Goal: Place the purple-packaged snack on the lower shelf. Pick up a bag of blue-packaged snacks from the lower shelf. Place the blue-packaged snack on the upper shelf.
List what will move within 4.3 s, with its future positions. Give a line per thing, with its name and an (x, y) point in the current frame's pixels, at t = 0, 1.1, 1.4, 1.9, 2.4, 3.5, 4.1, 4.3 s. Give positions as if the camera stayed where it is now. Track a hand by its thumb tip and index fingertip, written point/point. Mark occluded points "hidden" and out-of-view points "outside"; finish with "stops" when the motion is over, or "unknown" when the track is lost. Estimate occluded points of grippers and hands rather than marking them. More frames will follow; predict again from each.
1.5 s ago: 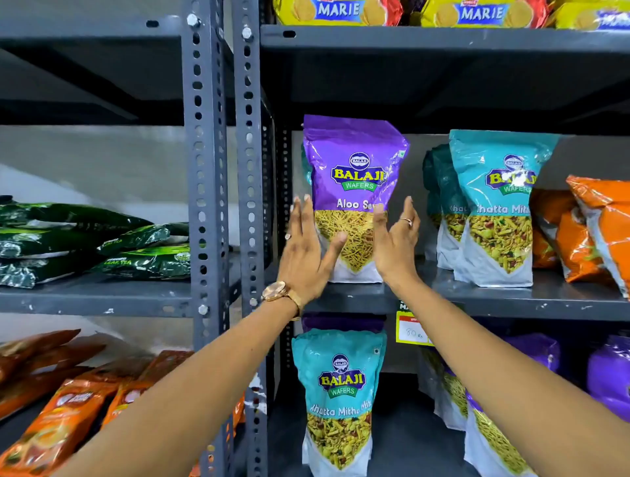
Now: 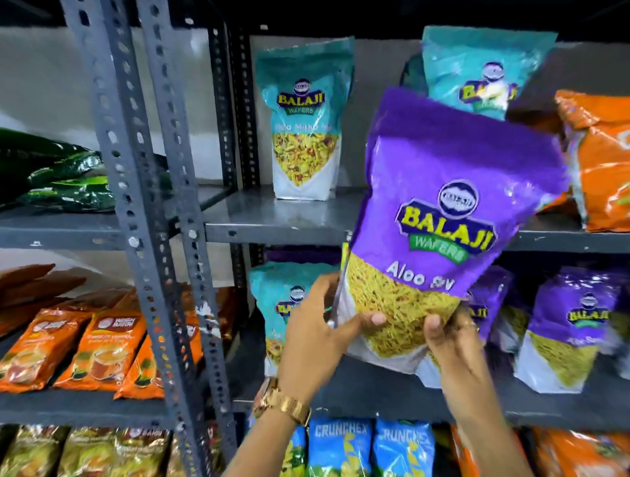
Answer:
purple Balaji Aloo Sev snack bag: (436, 236) (388, 326) (381, 328) stops
teal Balaji Khatta Mitha Mix snack bag: (285, 313) (285, 313) (285, 313) (298, 318) (278, 342) (324, 88) (309, 121) (308, 123)
left hand: (383, 317)/(358, 282) (368, 364)/(350, 339) (335, 363)/(326, 351) (301, 352)/(277, 336) (275, 383)/(249, 365) (307, 147)/(278, 129) (302, 148)/(281, 146) (300, 150)/(279, 151)
right hand: (429, 320)/(423, 292) (392, 349)/(405, 337) (368, 374)/(363, 377) (304, 348)/(316, 335) (287, 381)/(297, 364) (325, 138)/(343, 139) (317, 146)/(329, 157) (315, 151)/(330, 160)

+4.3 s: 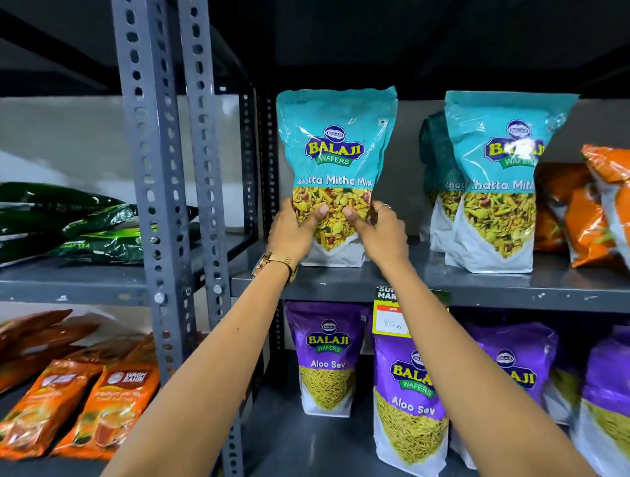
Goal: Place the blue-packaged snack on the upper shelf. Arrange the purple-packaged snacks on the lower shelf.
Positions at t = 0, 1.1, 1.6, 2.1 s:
purple Balaji Aloo Sev snack bag: (411, 396) (418, 391) (362, 398) (334, 386)
teal Balaji Khatta Mitha Mix snack bag: (334, 177) (330, 206) stops
left hand: (329, 204)/(307, 204) (406, 424)/(379, 392) (361, 430)/(333, 415) (329, 419)/(302, 405)
right hand: (344, 205)/(356, 213) (419, 434)/(428, 421) (372, 443)/(383, 421) (340, 428)/(358, 411)

